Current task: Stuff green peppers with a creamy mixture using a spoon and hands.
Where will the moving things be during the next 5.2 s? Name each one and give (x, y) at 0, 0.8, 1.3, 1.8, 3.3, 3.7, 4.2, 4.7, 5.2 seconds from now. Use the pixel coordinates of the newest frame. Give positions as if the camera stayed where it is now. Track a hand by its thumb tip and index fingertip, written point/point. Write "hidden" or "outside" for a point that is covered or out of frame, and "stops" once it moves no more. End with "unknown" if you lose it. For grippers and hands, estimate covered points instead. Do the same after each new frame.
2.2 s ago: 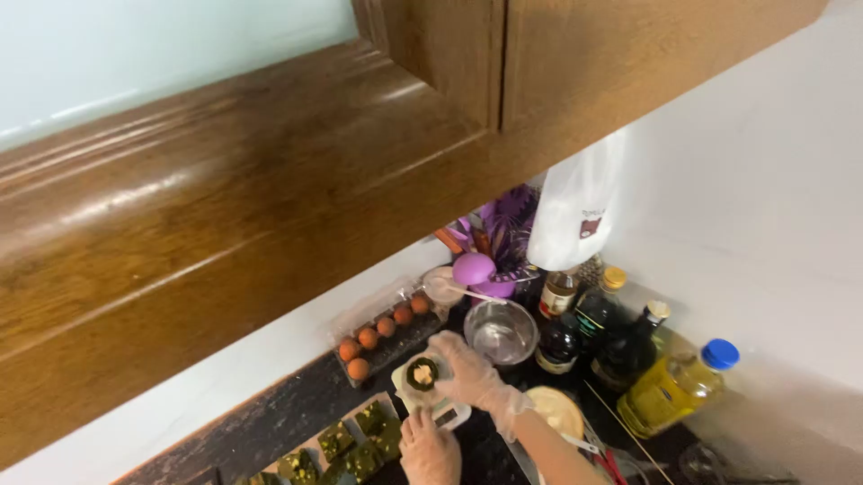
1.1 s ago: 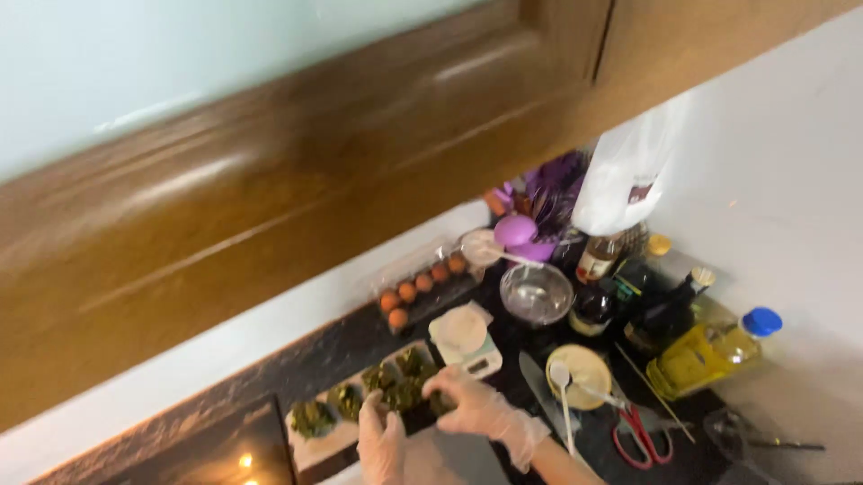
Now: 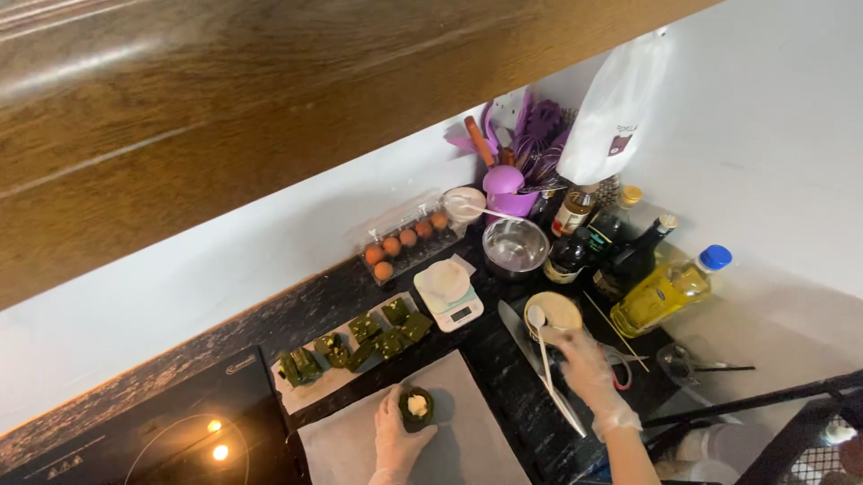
round green ball with cream filling: (417, 406) (421, 405) (421, 404) (421, 404) (404, 380) (448, 278) (460, 273) (453, 271) (455, 289)
long white plastic spoon: (543, 349) (460, 380) (459, 380) (468, 382) (607, 331) (599, 330) (584, 323) (580, 329) (580, 329)
left hand: (433, 430)/(399, 385) (437, 422)/(409, 386) (438, 422)/(409, 385) (439, 421)/(410, 385) (422, 382)/(409, 364) (455, 290)/(447, 269) (456, 255)/(432, 231) (460, 277)/(447, 239) (460, 305)/(458, 281)
right hand: (575, 353)/(566, 331) (454, 380)/(450, 378) (453, 379)/(447, 383) (476, 374)/(465, 381) (617, 333)/(599, 330) (592, 333)/(579, 329) (567, 335)/(561, 331) (518, 373)/(511, 376) (477, 321)/(475, 290)

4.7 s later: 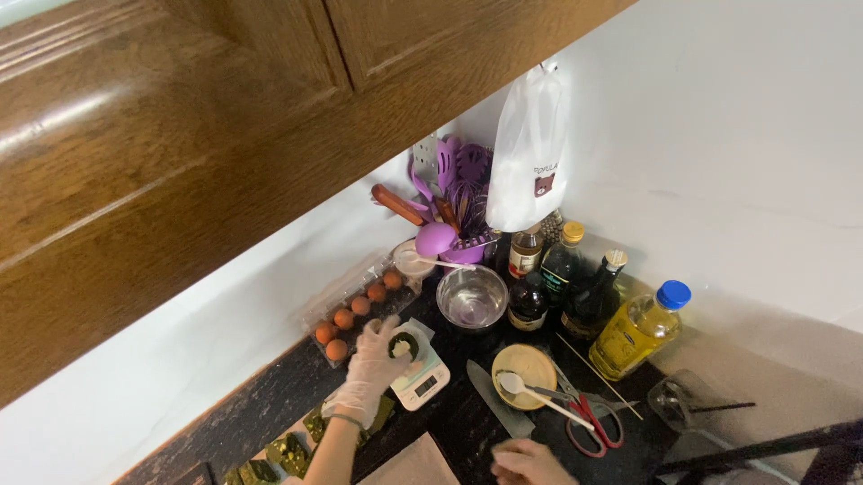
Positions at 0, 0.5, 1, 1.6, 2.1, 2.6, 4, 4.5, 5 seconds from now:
round green ball with cream filling: (402, 348) (415, 361) (403, 432) outside outside stops
left hand: (410, 354)/(392, 311) (421, 380)/(418, 351) (405, 443)/(408, 407) outside/(434, 469) outside/(385, 461) outside/(412, 460) outside/(413, 466) outside/(401, 463) outside/(399, 462)
right hand: (501, 449)/(497, 450) (447, 392)/(441, 356) (445, 381)/(440, 349) (471, 476)/(464, 445) outside/(425, 456) outside/(417, 464) outside/(429, 467) outside/(429, 469) outside/(430, 465)

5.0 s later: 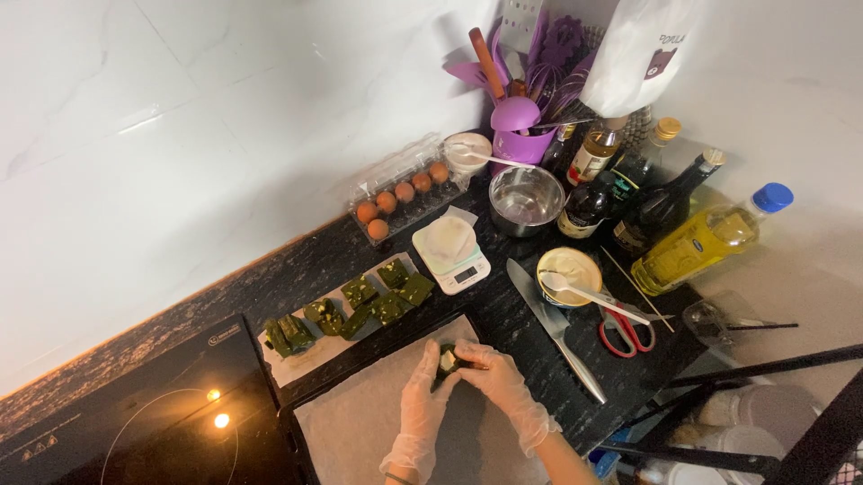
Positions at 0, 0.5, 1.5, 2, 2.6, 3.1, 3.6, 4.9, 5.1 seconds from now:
long white plastic spoon: (593, 298) (593, 298) (593, 298) (593, 298) (593, 298) (593, 298) (625, 300) (480, 353) (476, 353)
left hand: (458, 378)/(433, 340) (444, 378)/(433, 340) (459, 372)/(435, 336) (441, 372)/(428, 347) (460, 381)/(423, 342) (463, 388)/(412, 343) (464, 387)/(415, 344) stops
right hand: (461, 372)/(458, 348) (461, 367)/(456, 349) (463, 360)/(454, 345) (469, 358)/(463, 344) (480, 360)/(474, 349) (565, 319)/(565, 317) (642, 294)/(623, 298) (490, 354)/(487, 349) (486, 351)/(485, 345)

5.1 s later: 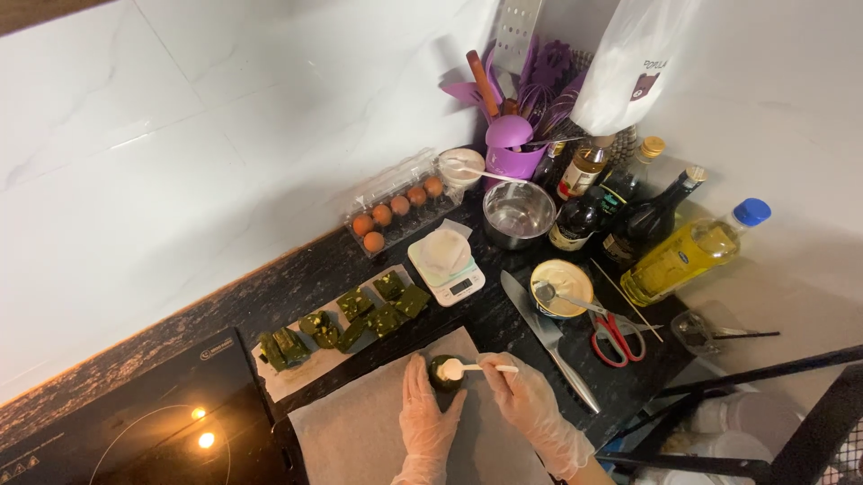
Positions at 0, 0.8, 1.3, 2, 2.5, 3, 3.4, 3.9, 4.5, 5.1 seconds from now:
round green ball with cream filling: (445, 373) (445, 375) (446, 374) (447, 374) (459, 377) (448, 373) (453, 376) (439, 371) (464, 389) (493, 416)
long white plastic spoon: (477, 368) (501, 356) (499, 369) (598, 320) (567, 329) stops
left hand: (462, 395)/(419, 359) (464, 397)/(420, 357) (464, 395)/(421, 356) (466, 393)/(418, 352) (469, 397)/(450, 347) (449, 396)/(430, 356) (461, 403)/(447, 348) (455, 393)/(444, 350) (480, 430)/(435, 336) (534, 477)/(553, 437)
right hand: (487, 365)/(485, 359) (512, 359)/(510, 349) (509, 371)/(507, 367) (611, 333)/(602, 331) (557, 361)/(548, 375) (469, 383)/(468, 365) (477, 387)/(473, 367) (484, 389)/(474, 372) (512, 358)/(461, 327) (587, 415)/(483, 361)

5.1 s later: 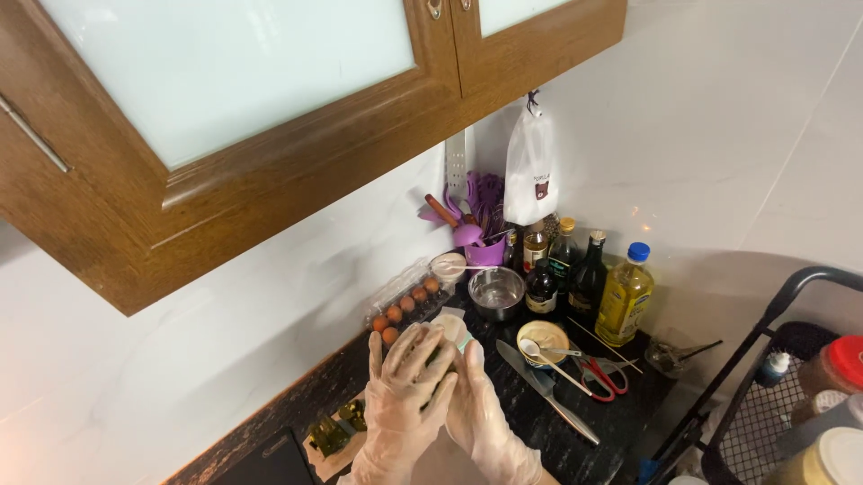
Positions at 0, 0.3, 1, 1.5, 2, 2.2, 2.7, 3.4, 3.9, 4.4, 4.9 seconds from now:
round green ball with cream filling: (435, 361) (438, 357) (446, 362) (451, 366) (440, 358) (450, 354) (447, 360) (432, 361) (473, 375) (458, 358) (467, 355)
left hand: (453, 378)/(450, 346) (454, 386)/(446, 341) (448, 349)/(447, 318) (454, 356)/(460, 337) (426, 345)/(425, 312) (459, 390)/(419, 316) (455, 391)/(430, 319) (454, 366)/(435, 322) (419, 411)/(412, 395) (472, 386)/(425, 342) (467, 376)/(456, 343)
right hand: (479, 346)/(429, 337) (482, 340)/(433, 329) (488, 343)/(438, 311) (491, 337)/(432, 321) (493, 331)/(432, 316) (480, 322)/(435, 313) (461, 330)/(431, 324) (454, 324)/(423, 327) (467, 389)/(463, 357) (482, 343)/(441, 355) (496, 341)/(453, 346)

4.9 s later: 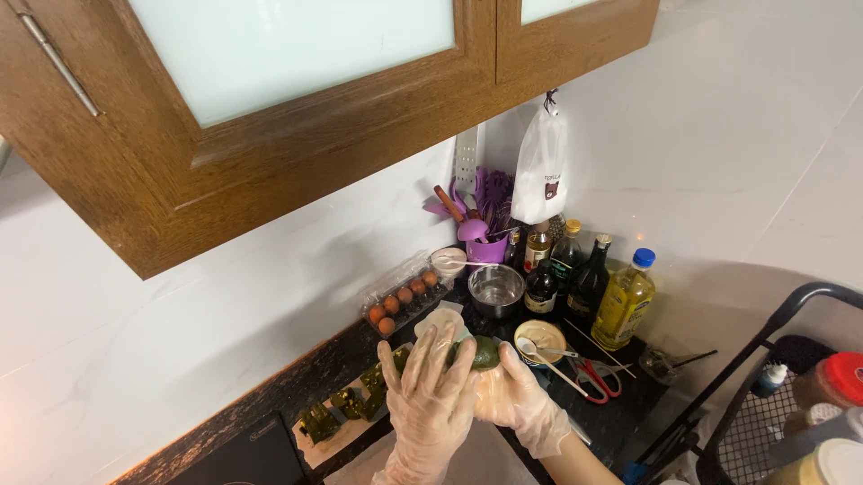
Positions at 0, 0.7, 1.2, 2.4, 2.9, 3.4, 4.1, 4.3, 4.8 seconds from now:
round green ball with cream filling: (477, 354) (476, 367) (440, 340) (437, 364) (462, 391) (454, 401) (459, 383) (456, 393) (455, 394)
left hand: (477, 375)/(470, 341) (501, 401)/(414, 326) (459, 364)/(390, 301) (460, 382)/(431, 334) (429, 442)/(411, 410) (439, 451)/(412, 420) stops
right hand: (506, 341)/(461, 345) (509, 366)/(452, 353) (471, 325)/(434, 324) (460, 351)/(441, 345) (457, 413)/(455, 380) (449, 426)/(449, 374) (452, 396)/(459, 361) (451, 409)/(452, 370) (451, 410)/(442, 378)

